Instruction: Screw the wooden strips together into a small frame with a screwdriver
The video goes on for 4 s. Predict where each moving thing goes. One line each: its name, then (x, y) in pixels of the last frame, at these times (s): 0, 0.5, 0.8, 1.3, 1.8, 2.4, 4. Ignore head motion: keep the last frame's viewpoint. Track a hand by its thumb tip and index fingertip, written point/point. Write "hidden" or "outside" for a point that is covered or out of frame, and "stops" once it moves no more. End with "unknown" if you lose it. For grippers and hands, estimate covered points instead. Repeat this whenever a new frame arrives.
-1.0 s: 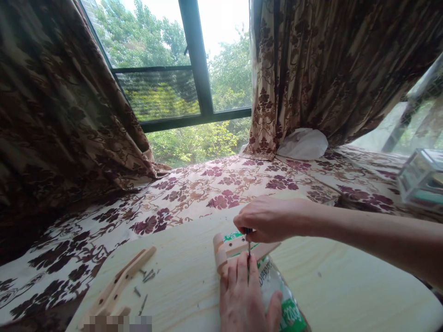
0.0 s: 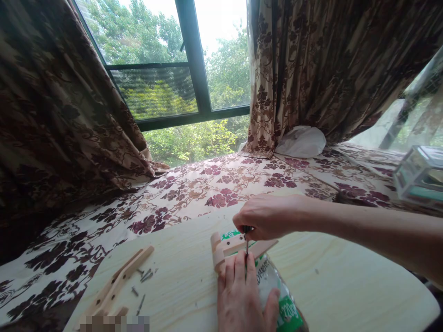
left hand: (271, 285)/(251, 254) (270, 285)/(251, 254) (271, 285)/(251, 254) (271, 285)/(251, 254) outside/(213, 321) outside (283, 296)/(250, 254)

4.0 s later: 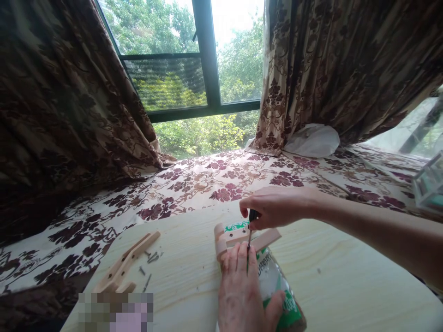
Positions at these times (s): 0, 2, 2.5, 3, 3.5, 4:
right hand: (253, 227)/(248, 220) (242, 210)/(250, 216) (243, 214)/(251, 219) (248, 210)/(257, 213) (246, 210)/(252, 214) (245, 210)/(250, 215)

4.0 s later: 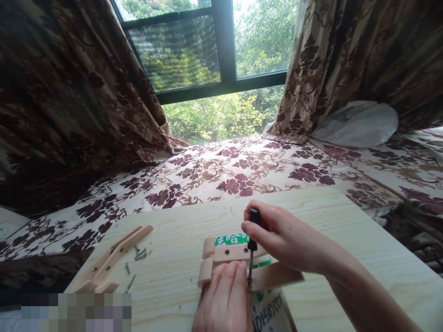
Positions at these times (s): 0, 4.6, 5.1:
small black-handled screwdriver: (253, 243) hidden (272, 257)

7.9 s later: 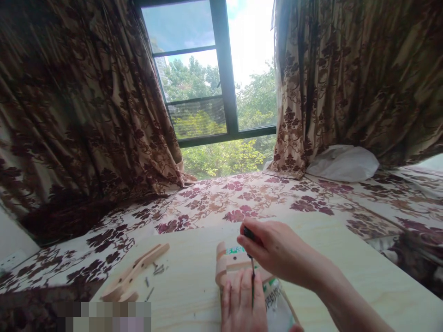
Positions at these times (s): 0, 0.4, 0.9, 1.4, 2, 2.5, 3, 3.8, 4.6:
right hand: (241, 238)/(250, 245) (243, 235)/(251, 243) (246, 236)/(254, 239) (245, 238)/(255, 241) (243, 239)/(248, 241) (244, 236)/(249, 240) (243, 234)/(249, 237) (243, 234)/(255, 239) (246, 231)/(250, 233)

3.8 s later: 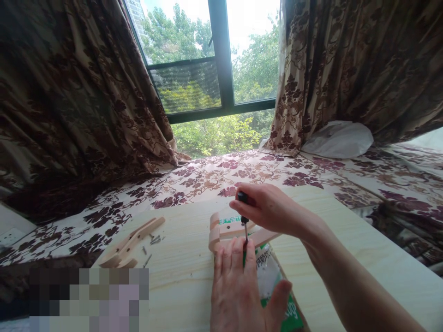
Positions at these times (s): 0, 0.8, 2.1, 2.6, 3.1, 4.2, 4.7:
small black-handled screwdriver: (244, 217) (245, 215) (246, 216) (244, 219) (240, 222) (242, 220) (241, 225)
left hand: (278, 284)/(251, 243) (277, 287)/(251, 243) (274, 286)/(251, 242) (280, 285)/(252, 242) (245, 261)/(251, 243) (245, 254)/(249, 244) (255, 259)/(249, 243)
right hand: (234, 205)/(246, 209) (237, 201)/(241, 203) (238, 200)/(242, 205) (233, 203)/(239, 210) (229, 205)/(239, 213) (233, 204)/(242, 211) (233, 210)/(242, 219)

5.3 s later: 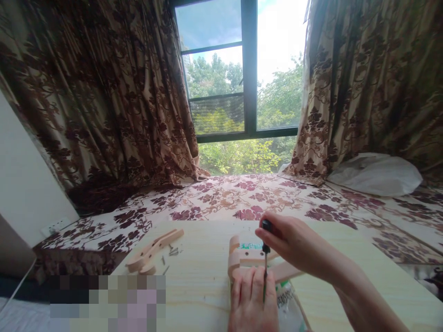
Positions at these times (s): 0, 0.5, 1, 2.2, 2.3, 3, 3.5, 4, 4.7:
left hand: (268, 292)/(271, 275) (272, 294)/(271, 274) outside/(271, 273) outside/(272, 272) outside/(272, 273) stops

